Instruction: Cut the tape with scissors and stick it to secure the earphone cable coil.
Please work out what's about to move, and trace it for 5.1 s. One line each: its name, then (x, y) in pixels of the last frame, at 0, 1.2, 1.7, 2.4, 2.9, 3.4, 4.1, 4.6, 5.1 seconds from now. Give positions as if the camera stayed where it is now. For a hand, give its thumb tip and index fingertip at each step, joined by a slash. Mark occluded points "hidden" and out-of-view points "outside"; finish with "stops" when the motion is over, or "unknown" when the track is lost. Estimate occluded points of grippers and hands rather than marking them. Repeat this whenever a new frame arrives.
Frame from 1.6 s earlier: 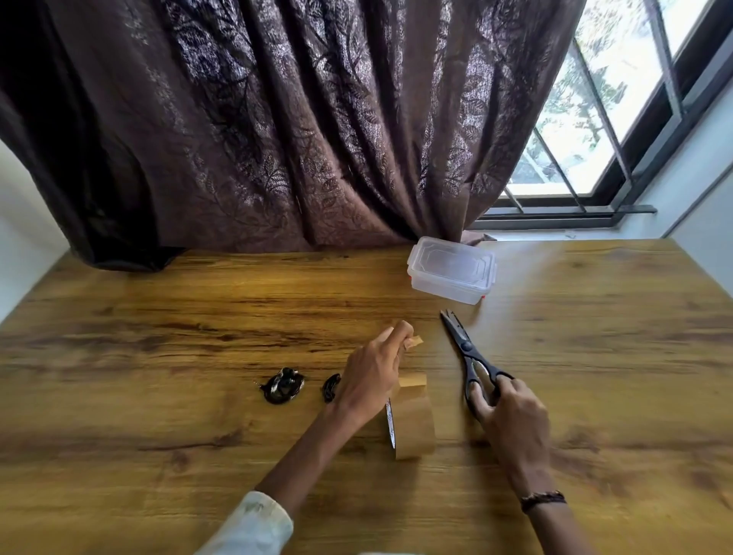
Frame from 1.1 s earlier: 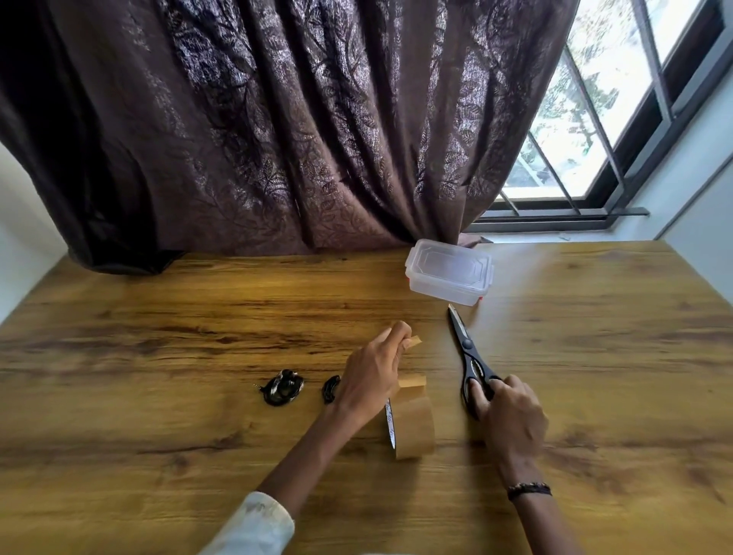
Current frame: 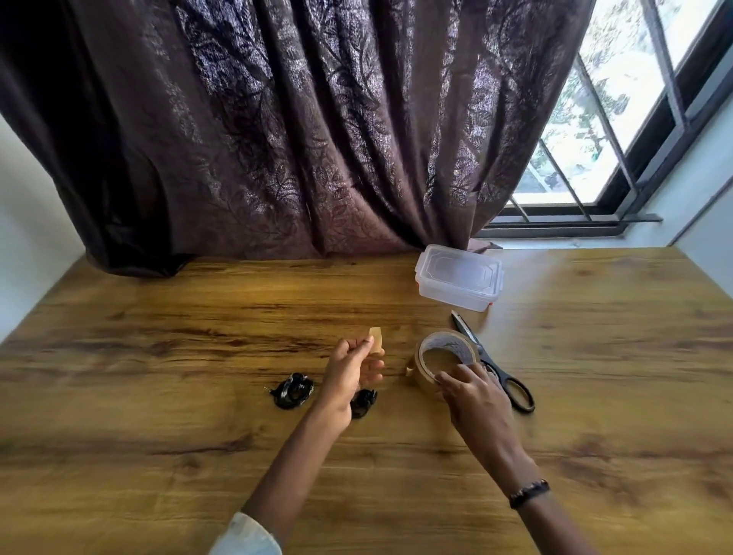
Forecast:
brown tape roll: (446, 363) (413, 379) stops
small strip of brown tape: (376, 340) (378, 355) (343, 360) (349, 367) (348, 368) (354, 368) (352, 369) (354, 345) (336, 331)
coiled black earphones with silver remote: (292, 391) (292, 391) (292, 391) (297, 389) (295, 398) (296, 402) (288, 410) (318, 385) (337, 373)
left hand: (372, 340)/(375, 340) (373, 350)/(363, 356) (328, 367)/(338, 372) (296, 393)/(288, 368) (299, 365)/(301, 349) (310, 387)/(327, 386) (297, 396)/(302, 394) (319, 383)/(321, 373) (343, 375)/(322, 353)
right hand: (446, 396)/(437, 383) (380, 342)/(380, 347) (348, 353)/(345, 355) (353, 353)/(351, 354) (352, 354)/(349, 357) (359, 355)/(356, 359) (358, 353)/(355, 358) (364, 336)/(358, 337) (348, 322)/(349, 322)

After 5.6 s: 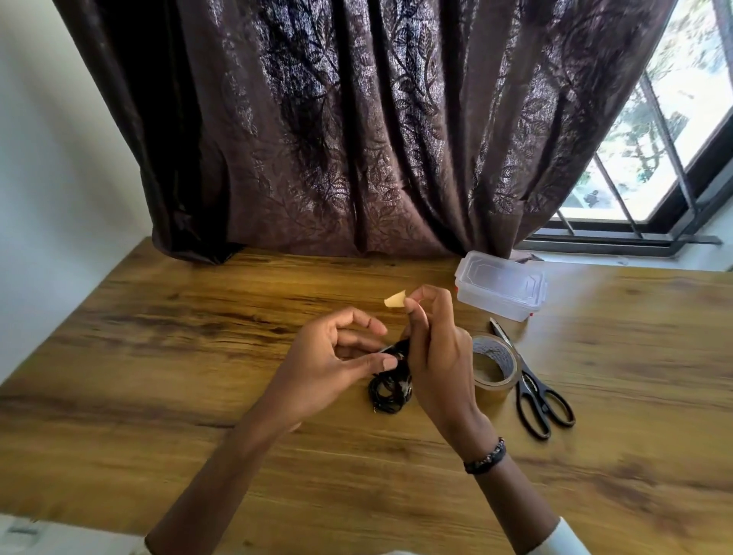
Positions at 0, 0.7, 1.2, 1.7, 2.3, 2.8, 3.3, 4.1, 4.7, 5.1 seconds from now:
small strip of brown tape: (396, 300) (403, 283) (396, 296) (394, 298) (403, 286) (407, 290) (416, 293) (414, 305) (413, 297) (405, 306)
coiled black earphones with silver remote: (395, 359) (394, 355) (395, 334) (389, 333) (398, 325) (409, 326) (418, 332) (408, 336) (411, 334) (402, 339)
left hand: (400, 363)/(385, 336) (410, 344)/(390, 323) (392, 321)/(384, 278) (379, 311)/(382, 300) (385, 307)/(385, 290) (388, 308)/(389, 296) (396, 310)/(402, 294) (398, 317)/(401, 274) (403, 317)/(404, 269) (400, 316)/(402, 282)
right hand: (411, 303)/(407, 300) (421, 288)/(421, 283) (409, 291)/(404, 297) (404, 303)/(395, 306) (412, 278)/(411, 283) (412, 282)/(411, 288) (423, 288)/(417, 294) (416, 300)/(413, 301) (415, 300)/(430, 277) (410, 312)/(444, 304)

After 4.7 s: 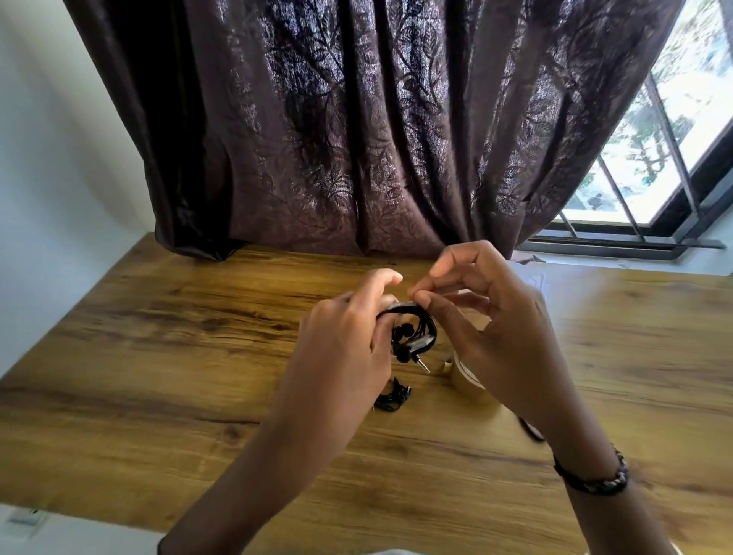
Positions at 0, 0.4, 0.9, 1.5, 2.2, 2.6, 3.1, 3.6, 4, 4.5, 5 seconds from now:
small strip of brown tape: (413, 295) (405, 304) (404, 316) hidden hidden hidden hidden hidden (405, 320) (410, 324) (416, 315)
coiled black earphones with silver remote: (410, 332) (402, 336) (404, 345) (402, 346) (406, 341) (408, 348) (405, 355) (399, 369) (401, 344) (400, 353) (403, 343)
left hand: (403, 315)/(405, 267) (399, 314)/(402, 280) (398, 320)/(405, 285) (405, 326)/(405, 294) (406, 328)/(414, 307) (418, 327)/(421, 308) (409, 336)/(415, 315) (391, 333)/(402, 322) (395, 328)/(394, 300) (394, 329)/(378, 308) (411, 334)/(408, 294)
right hand: (415, 298)/(430, 275) (410, 310)/(444, 301) (408, 333)/(432, 307) (396, 345)/(422, 303) (413, 328)/(448, 306) (415, 326)/(455, 312) (408, 326)/(450, 313) (404, 342)/(433, 335) (437, 307)/(438, 297) (404, 342)/(403, 321) (420, 340)/(415, 309)

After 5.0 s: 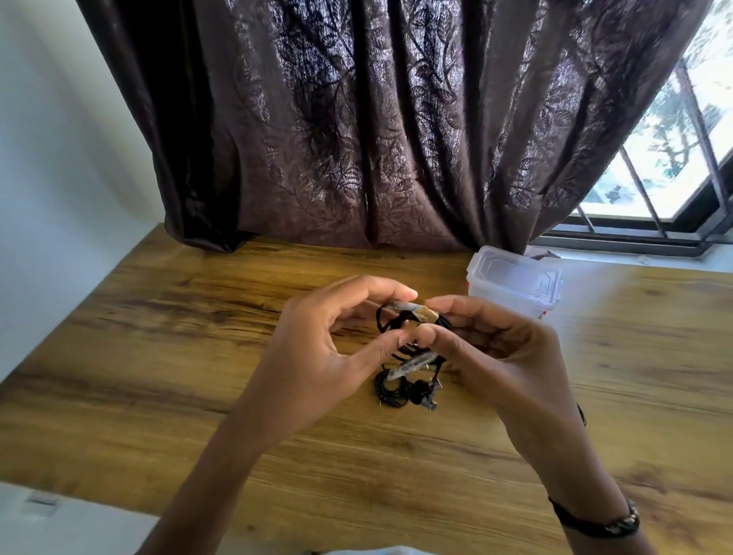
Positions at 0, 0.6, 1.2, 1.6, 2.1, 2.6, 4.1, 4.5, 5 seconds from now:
small strip of brown tape: (425, 314) (432, 309) (443, 306) (441, 303) (437, 304) (440, 298) (417, 324) stops
coiled black earphones with silver remote: (411, 342) (421, 345) (429, 339) (425, 336) (426, 333) (427, 326) (413, 350) stops
left hand: (419, 333)/(417, 291) (413, 325)/(413, 308) (382, 299)/(390, 290) (443, 338)/(429, 284) (420, 312)/(437, 281) (414, 294)/(436, 276) (410, 304)/(424, 315) (409, 300)/(424, 306) (432, 330)/(433, 300)
right hand: (429, 340)/(424, 307) (431, 335)/(424, 309) (444, 330)/(435, 307) (447, 325)/(435, 297) (445, 323)/(431, 297) (446, 324)/(441, 289) (437, 322)/(429, 311) (411, 345)/(426, 300) (436, 328)/(429, 308)

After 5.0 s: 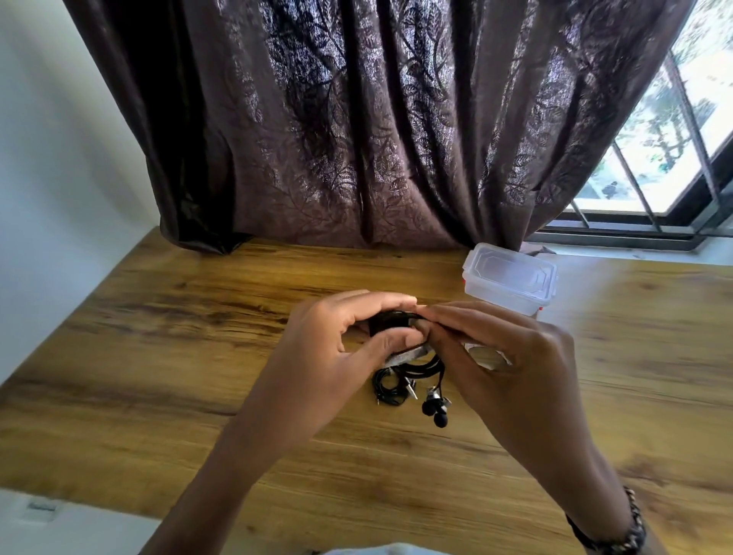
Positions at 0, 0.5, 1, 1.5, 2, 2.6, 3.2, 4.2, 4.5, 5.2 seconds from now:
small strip of brown tape: (410, 319) (411, 316) (412, 313) (407, 309) (412, 303) (416, 312) (419, 320) (419, 331) (416, 322) hidden
coiled black earphones with silver remote: (408, 346) (413, 348) (407, 345) (403, 348) (407, 341) (416, 336) (418, 342) (418, 362) (413, 356) (381, 335)
left hand: (424, 326)/(425, 296) (407, 321)/(414, 308) (402, 323)/(407, 302) (399, 321)/(404, 308) (402, 313)/(400, 298) (405, 305)/(407, 289) (420, 329)/(409, 302) (409, 338)/(406, 316) (403, 333)/(399, 314) (369, 317)/(367, 302)
right hand: (428, 324)/(421, 305) (424, 330)/(427, 304) (414, 346)/(420, 303) (431, 326)/(417, 316) (427, 314)/(428, 304) (435, 302)/(427, 298) (420, 300)/(417, 306) (424, 337)/(423, 291) (423, 322)/(413, 302) (421, 298)/(383, 320)

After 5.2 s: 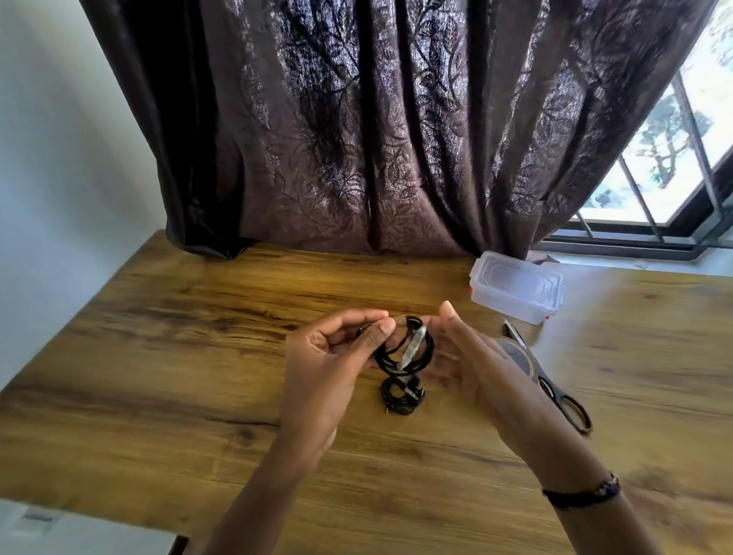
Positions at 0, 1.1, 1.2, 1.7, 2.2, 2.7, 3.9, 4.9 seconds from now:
small strip of brown tape: hidden (329, 328) (323, 331) (314, 325) (312, 331) (292, 309) (289, 305) (319, 333)
coiled black earphones with silver remote: (403, 347) (333, 350) (330, 352) (317, 348) (316, 352) (296, 333) (296, 328) (325, 353)
left hand: (391, 328)/(389, 313) (328, 332)/(319, 334) (325, 333)/(319, 336) (305, 330)/(305, 330) (301, 335)/(297, 333) (283, 315)/(279, 307) (287, 308)/(279, 309) (316, 337)/(314, 334)
right hand: (442, 310)/(401, 330) (343, 332)/(348, 317) (335, 337)/(345, 322) (317, 342)/(332, 328) (316, 340)/(316, 318) (341, 327)/(328, 323) (303, 334)/(318, 307) (338, 340)/(334, 336)

